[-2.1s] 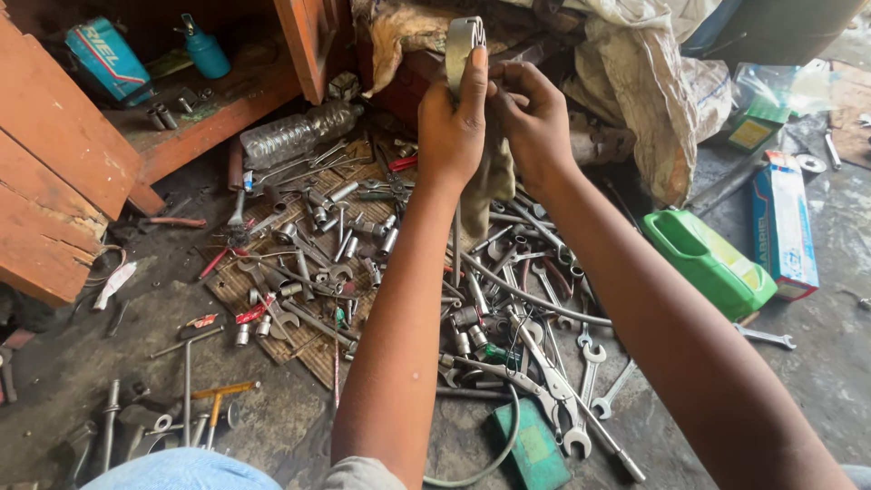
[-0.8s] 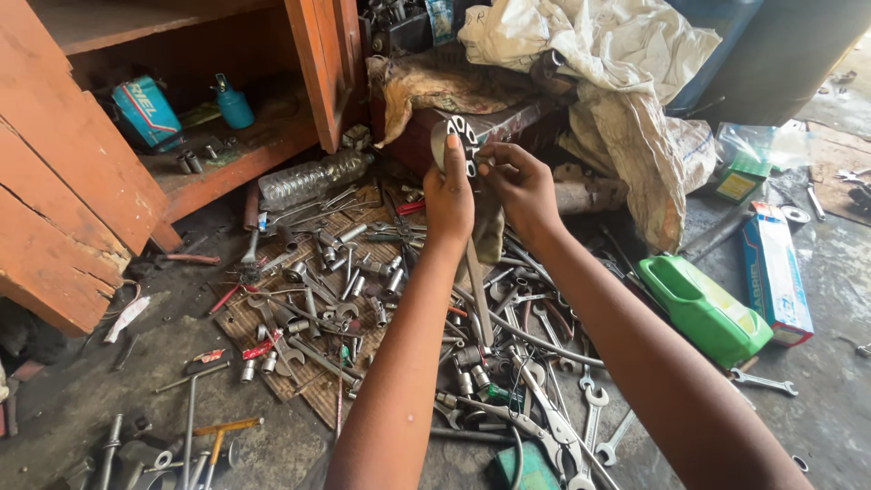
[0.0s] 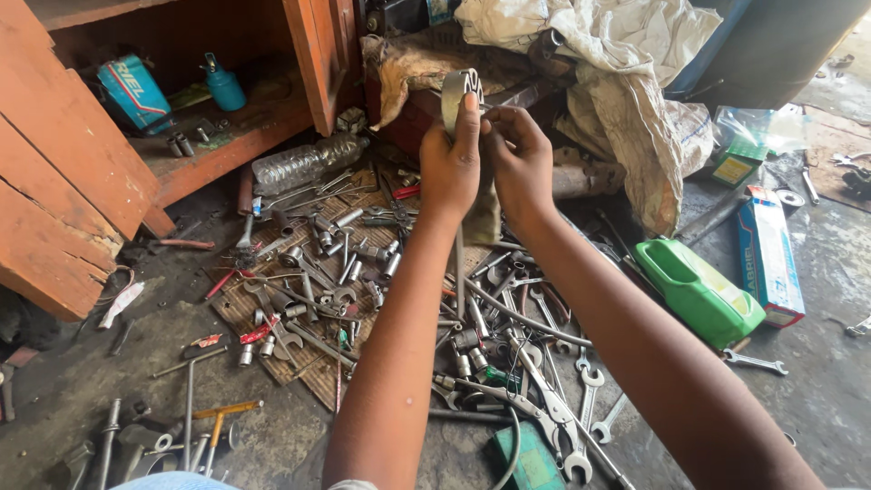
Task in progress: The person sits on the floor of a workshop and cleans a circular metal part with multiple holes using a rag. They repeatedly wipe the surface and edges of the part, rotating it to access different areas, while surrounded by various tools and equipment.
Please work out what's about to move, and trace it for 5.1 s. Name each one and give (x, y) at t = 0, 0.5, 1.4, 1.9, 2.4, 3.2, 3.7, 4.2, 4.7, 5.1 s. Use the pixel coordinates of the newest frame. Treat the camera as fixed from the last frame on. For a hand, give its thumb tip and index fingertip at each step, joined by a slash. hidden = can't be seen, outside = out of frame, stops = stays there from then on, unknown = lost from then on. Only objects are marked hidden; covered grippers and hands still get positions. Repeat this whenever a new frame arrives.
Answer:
round metal part with holes and a long flat handle: (460, 98) (477, 110) (486, 116) (438, 106) (474, 129) (470, 133) (444, 115) (458, 116) (433, 114) (472, 132)
dirty olive-brown rag: (483, 211) (490, 282) (480, 261) (477, 229) (491, 265) (480, 232) (479, 232) (478, 249) (461, 223) (473, 264)
left hand: (472, 104)/(485, 125) (496, 120)/(483, 97) (505, 129)/(490, 106) (449, 119)/(463, 126) (489, 138)/(481, 127) (489, 142)/(476, 135) (462, 123)/(460, 130) (470, 125)/(478, 133) (448, 120)/(459, 139) (491, 139)/(477, 139)
right hand: (486, 127)/(486, 120) (496, 129)/(497, 129) (503, 126)/(497, 131) (470, 149)/(471, 129) (490, 133)/(482, 143) (490, 139)/(478, 148) (469, 145)/(467, 133) (484, 130)/(484, 133) (463, 148)/(463, 138) (488, 143)/(481, 149)

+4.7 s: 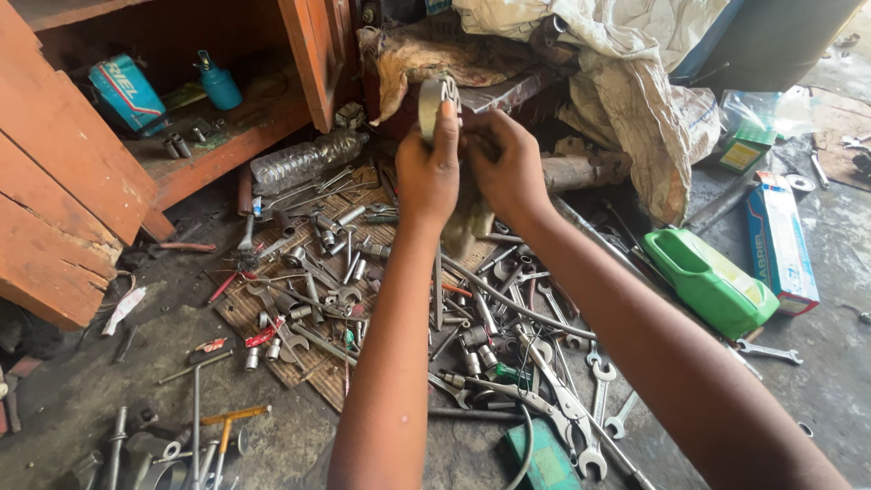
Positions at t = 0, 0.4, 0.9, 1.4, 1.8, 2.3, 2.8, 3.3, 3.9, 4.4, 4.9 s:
round metal part with holes and a long flat handle: (435, 105) (477, 123) (445, 125) (473, 140) (500, 144) (481, 139) (471, 143) (496, 175) (538, 172) (550, 135) (377, 189)
dirty olive-brown rag: (467, 218) (480, 259) (468, 258) (491, 259) (491, 222) (476, 263) (479, 266) (482, 269) (527, 245) (555, 202) (508, 278)
left hand: (452, 111)/(463, 130) (498, 129)/(483, 130) (464, 123)/(461, 143) (488, 144)/(482, 141) (463, 122)/(473, 109) (449, 136)/(445, 142) (438, 138)/(425, 148) (419, 147)/(431, 153) (456, 114)/(449, 113) (529, 198)/(537, 207) (396, 212)/(415, 219)
right hand: (468, 139)/(468, 129) (493, 133)/(486, 140) (470, 163)/(470, 146) (486, 149)/(478, 157) (487, 156)/(487, 138) (490, 138)/(480, 129) (446, 138)/(447, 129) (515, 138)/(480, 161) (556, 128)/(543, 134) (590, 89)/(558, 124) (507, 147)/(508, 154)

